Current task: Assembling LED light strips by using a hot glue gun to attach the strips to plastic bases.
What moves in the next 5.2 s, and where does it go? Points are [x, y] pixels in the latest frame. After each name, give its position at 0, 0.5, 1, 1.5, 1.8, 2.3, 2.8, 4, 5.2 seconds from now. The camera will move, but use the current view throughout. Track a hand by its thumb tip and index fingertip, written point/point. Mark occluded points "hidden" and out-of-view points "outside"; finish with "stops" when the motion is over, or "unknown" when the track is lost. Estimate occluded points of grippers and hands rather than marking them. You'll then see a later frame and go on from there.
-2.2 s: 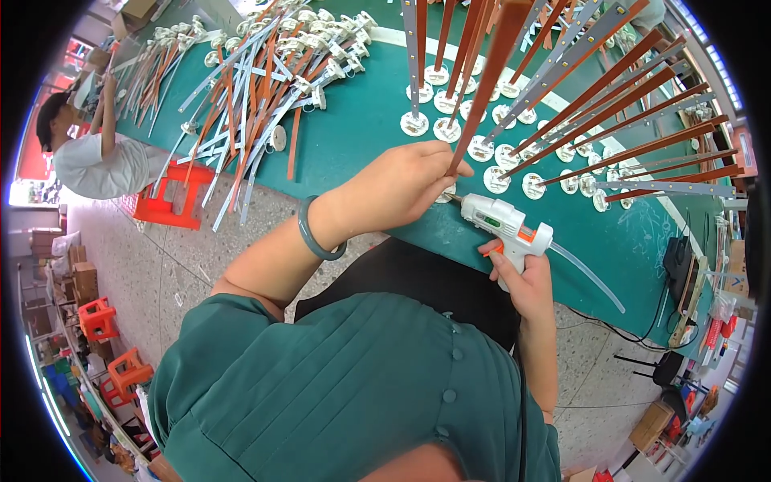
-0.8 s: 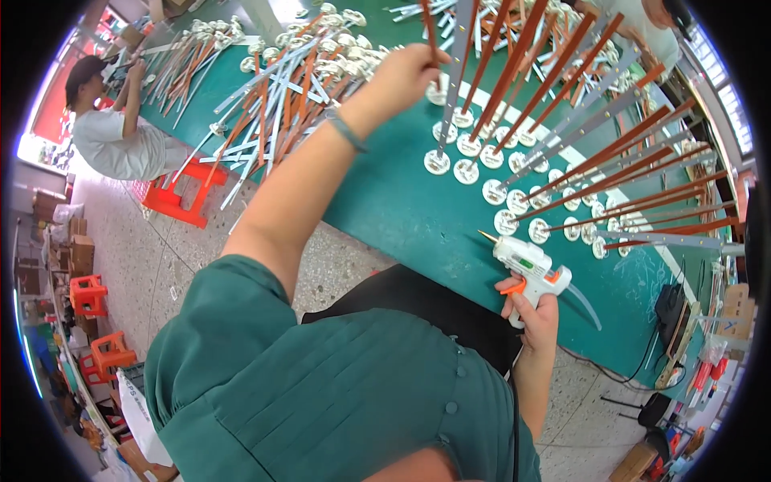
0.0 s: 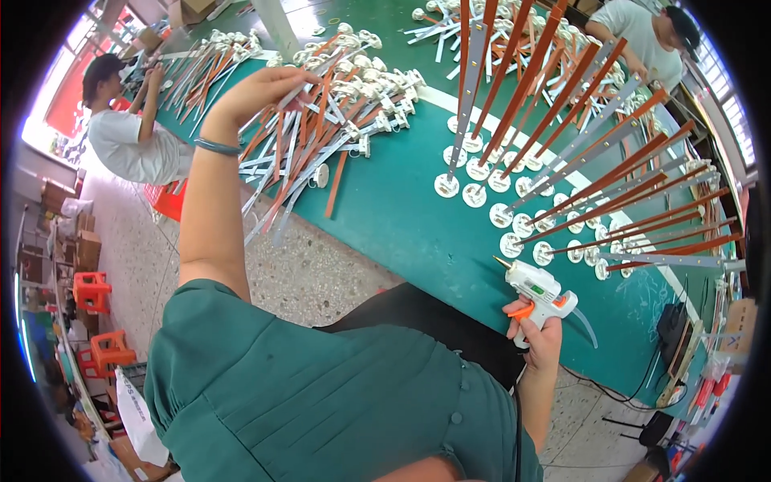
white hot glue gun: [538, 293] [539, 291] [543, 292] [529, 294] [507, 287] [496, 279] [491, 271] [498, 271] [541, 293]
LED strip on white round base: [301, 84] [278, 30] [349, 86] [481, 140] [492, 156] [493, 163] [484, 159] [520, 194] [548, 184]
left hand: [303, 79]/[314, 75] [288, 25]/[289, 22] [353, 74]/[362, 60] [456, 214]/[459, 207] [457, 223]/[453, 216] [457, 228]/[448, 224] [456, 227]/[449, 221] [455, 230]/[474, 223] [488, 218]/[508, 205]
right hand: [522, 318]/[523, 295] [521, 320]/[523, 296] [523, 323]/[525, 297] [512, 320]/[514, 297] [497, 311]/[496, 291] [487, 304]/[485, 290] [482, 295]/[481, 285] [489, 293]/[487, 280] [527, 316]/[521, 297]

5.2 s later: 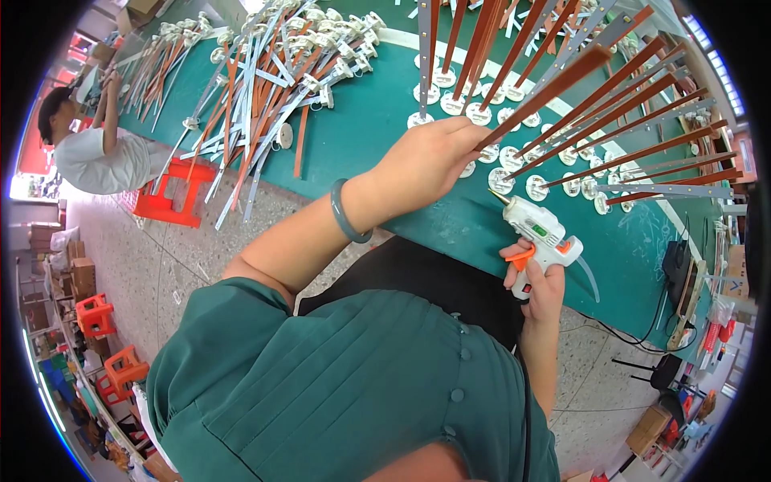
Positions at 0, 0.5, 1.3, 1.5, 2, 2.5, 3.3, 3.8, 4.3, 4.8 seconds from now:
white hot glue gun: [540, 233] [546, 236] [541, 236] [538, 236] [538, 238] [539, 233] [468, 209] [467, 208] [480, 216] [469, 210]
LED strip on white round base: [536, 102] [522, 85] stops
LED strip on white round base: hidden hidden outside outside outside [402, 76] [417, 76] [419, 77] [434, 83] [446, 85]
left hand: [471, 153]/[492, 137] [436, 143]/[450, 110] outside outside outside [417, 146]/[415, 134] [415, 172]/[413, 162] [414, 169]/[413, 163] [412, 164]/[424, 157] [410, 170]/[423, 166]
right hand: [528, 259]/[519, 239] [532, 261]/[527, 240] [526, 262]/[520, 241] [526, 262]/[520, 239] [525, 263]/[517, 241] [524, 263]/[519, 241] [461, 238]/[459, 226] [458, 237]/[462, 225] [473, 244]/[467, 230] [463, 237]/[462, 219]

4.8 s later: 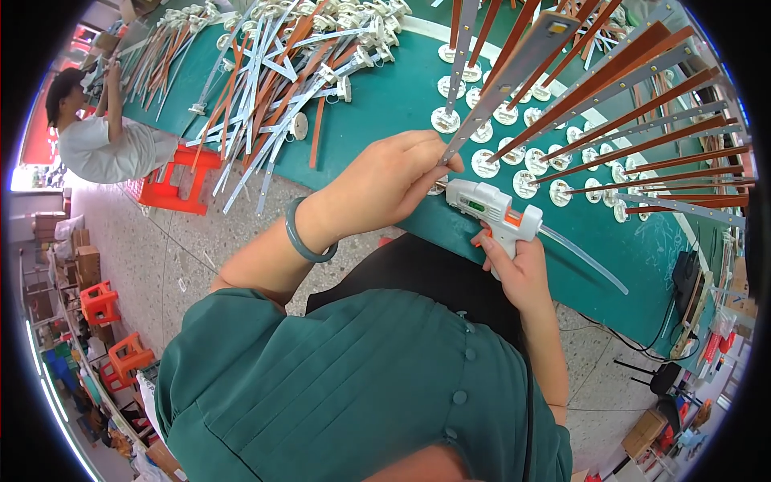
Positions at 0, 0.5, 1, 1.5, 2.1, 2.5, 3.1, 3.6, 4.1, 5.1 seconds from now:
white hot glue gun: [492, 212] [495, 210] [515, 210] [547, 236] [547, 237] [550, 239] [556, 237] [561, 235] [558, 237] [507, 248]
LED strip on white round base: [500, 90] [504, 90] [492, 132] [518, 67] [523, 62] stops
LED strip on white round base: hidden hidden hidden hidden hidden hidden [272, 32] outside outside [515, 178]
left hand: [436, 170]/[451, 166] [438, 170]/[451, 167] [432, 176]/[449, 173] [471, 126]/[484, 112] [488, 174]/[486, 149] [469, 241]/[463, 233] [267, 39]/[264, 36] outside outside [453, 207]/[459, 201]
right hand: [485, 240]/[484, 221] [489, 238]/[487, 226] [502, 238]/[497, 226] [534, 266]/[527, 241] [533, 271]/[526, 244] [540, 273]/[531, 246] unknown

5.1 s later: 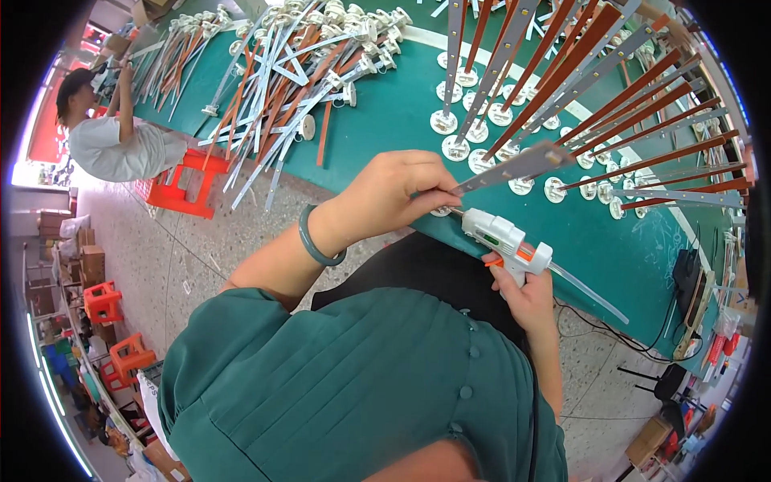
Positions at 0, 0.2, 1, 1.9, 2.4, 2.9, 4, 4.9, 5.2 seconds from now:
white hot glue gun: [504, 242] [498, 240] [493, 239] [504, 231] [510, 230] [609, 269] [596, 273] stops
LED strip on white round base: [506, 171] [514, 179] [512, 171] [482, 103] [493, 117] [618, 191] [629, 165] [602, 118] [422, 41]
left hand: [449, 200]/[454, 194] [448, 200]/[454, 195] [447, 201]/[453, 197] [449, 188]/[470, 183] [449, 193]/[470, 190] [547, 211]/[571, 202] [537, 216]/[542, 187] [544, 213]/[541, 205] [434, 127]/[431, 122]
right hand: [494, 269]/[495, 254] [490, 265]/[493, 250] [485, 265]/[494, 255] [495, 259]/[495, 243] [502, 255]/[501, 248] [597, 292]/[587, 272] [583, 298]/[573, 274] stops

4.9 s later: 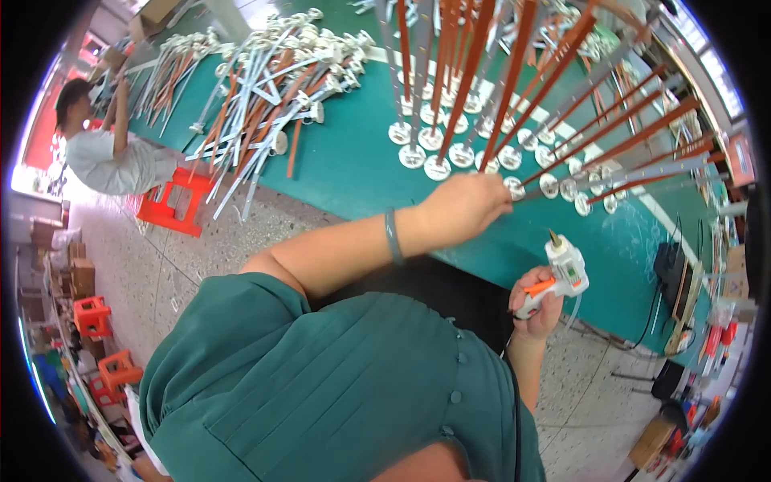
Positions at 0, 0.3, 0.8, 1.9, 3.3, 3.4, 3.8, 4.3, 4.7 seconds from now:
white hot glue gun: [565, 269] [565, 264] [565, 261] [556, 264] [543, 255] [538, 254] [506, 247] [452, 236] [445, 230]
LED strip on white round base: [548, 108] [361, 57] [391, 17] [367, 56] stops
LED strip on white round base: hidden hidden hidden [100, 117] [217, 51] [270, 79] [362, 90] [475, 173] [448, 114]
left hand: [500, 208]/[497, 201] [384, 135]/[381, 131] [395, 71]/[391, 69] [94, 135]/[101, 128] [202, 33]/[218, 33] [265, 61]/[278, 65] [376, 159]/[374, 152] [412, 198]/[410, 190] [412, 185]/[407, 178]
right hand: [551, 291]/[540, 270] [553, 292]/[542, 271] [554, 288]/[544, 267] [546, 290]/[535, 270] [531, 280]/[524, 260] [526, 278]/[520, 259] [497, 275]/[495, 258] [450, 264]/[457, 251] [447, 259]/[450, 245]

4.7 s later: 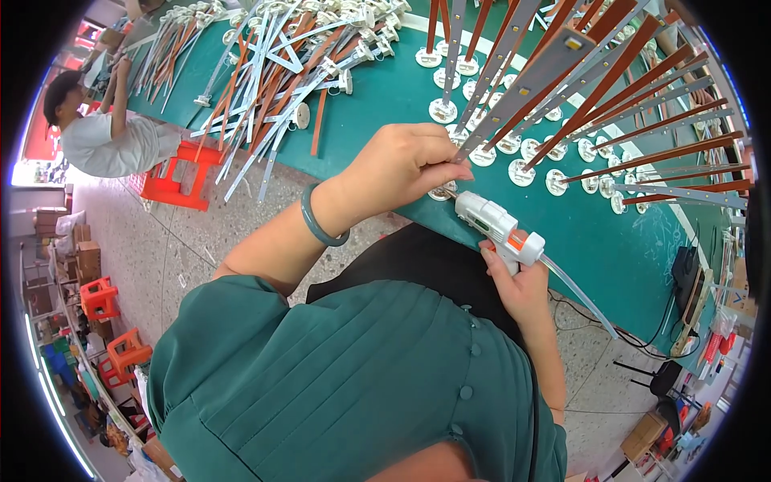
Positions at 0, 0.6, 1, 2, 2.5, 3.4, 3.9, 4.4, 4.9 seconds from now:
white hot glue gun: [496, 228] [508, 232] [554, 246] [560, 246] [560, 242] [632, 284] [639, 294] stops
LED strip on white round base: [512, 102] [475, 80] [451, 96] [444, 95] [434, 88] [387, 112] [455, 158] [606, 229] [660, 258]
left hand: [465, 177]/[460, 168] [460, 168]/[440, 165] [463, 163]/[460, 162] [458, 161]/[454, 160] [455, 161]/[451, 159] [445, 198]/[441, 200] [489, 257]/[491, 254] [517, 269]/[520, 255] [510, 236]/[517, 228]
right hand: [488, 253]/[491, 238] [497, 258]/[500, 233] [540, 274]/[528, 249] [545, 278]/[533, 239] [559, 276]/[544, 237] [636, 292]/[629, 290] [579, 294]/[588, 280] [517, 266]/[523, 261] [557, 250]/[555, 252]

